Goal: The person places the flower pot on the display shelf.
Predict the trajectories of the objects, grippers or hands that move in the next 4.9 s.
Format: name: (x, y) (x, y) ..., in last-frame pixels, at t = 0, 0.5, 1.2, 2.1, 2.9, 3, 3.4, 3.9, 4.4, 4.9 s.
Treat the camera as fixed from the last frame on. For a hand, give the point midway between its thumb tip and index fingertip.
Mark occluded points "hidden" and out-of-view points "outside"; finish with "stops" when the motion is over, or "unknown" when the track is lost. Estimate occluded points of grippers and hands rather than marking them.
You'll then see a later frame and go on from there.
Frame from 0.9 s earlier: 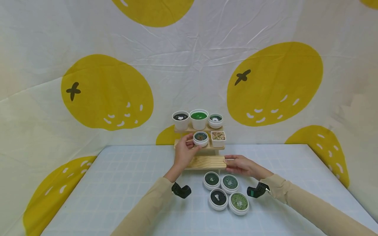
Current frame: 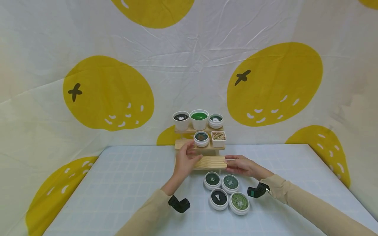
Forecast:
left hand: (198, 150) (199, 161) (199, 177) (200, 187) (207, 198) (208, 199) (213, 201) (217, 202) stops

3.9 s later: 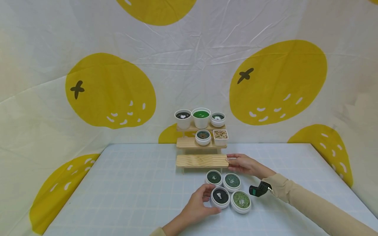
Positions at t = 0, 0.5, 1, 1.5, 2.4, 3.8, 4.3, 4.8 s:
round white pot with black filling: (220, 197) (220, 198) (220, 198) (216, 199) (214, 199) (213, 200) (211, 198) (207, 195)
left hand: (219, 200) (220, 201) (220, 201) (216, 202) (215, 202) (215, 203) (213, 202) (208, 198)

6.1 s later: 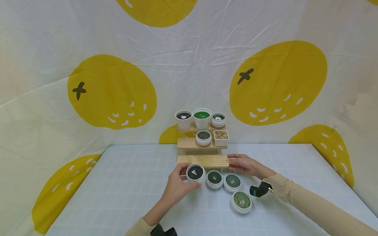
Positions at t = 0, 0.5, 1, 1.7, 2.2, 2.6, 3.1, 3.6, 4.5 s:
round white pot with black filling: (196, 174) (193, 169) (190, 162) (185, 154) (180, 150) (174, 142) (179, 137) (183, 138) (184, 138)
left hand: (196, 176) (194, 170) (189, 163) (184, 155) (179, 151) (174, 143) (177, 138) (182, 139) (184, 138)

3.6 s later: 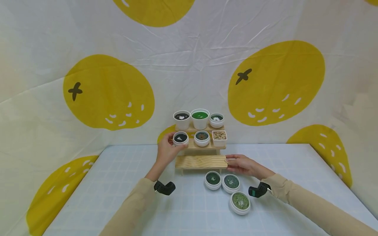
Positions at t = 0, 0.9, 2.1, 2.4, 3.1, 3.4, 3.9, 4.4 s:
left hand: (180, 139) (182, 139) (177, 142) (179, 147) (203, 166) (214, 176) (229, 192) (235, 200)

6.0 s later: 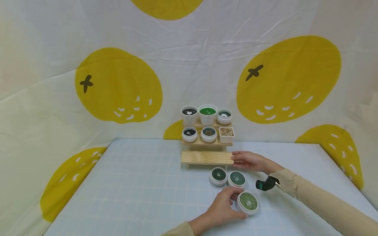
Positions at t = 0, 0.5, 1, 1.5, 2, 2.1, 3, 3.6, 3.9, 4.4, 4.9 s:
round white pot with light green speckled filling: (247, 203) (249, 205) (249, 206) (249, 206) (249, 206) (248, 206) (243, 205) (238, 204) (235, 202) (230, 197) (224, 187)
left hand: (246, 206) (249, 209) (250, 209) (251, 210) (251, 209) (250, 210) (246, 209) (241, 207) (237, 205) (233, 200) (226, 191)

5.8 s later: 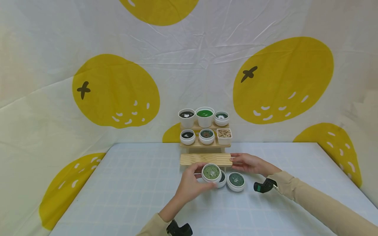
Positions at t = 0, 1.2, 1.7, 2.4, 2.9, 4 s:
round white pot with light green speckled filling: (211, 173) (191, 157) (188, 156) stops
left hand: (212, 175) (190, 158) (187, 157) (186, 156) (185, 156) (208, 181)

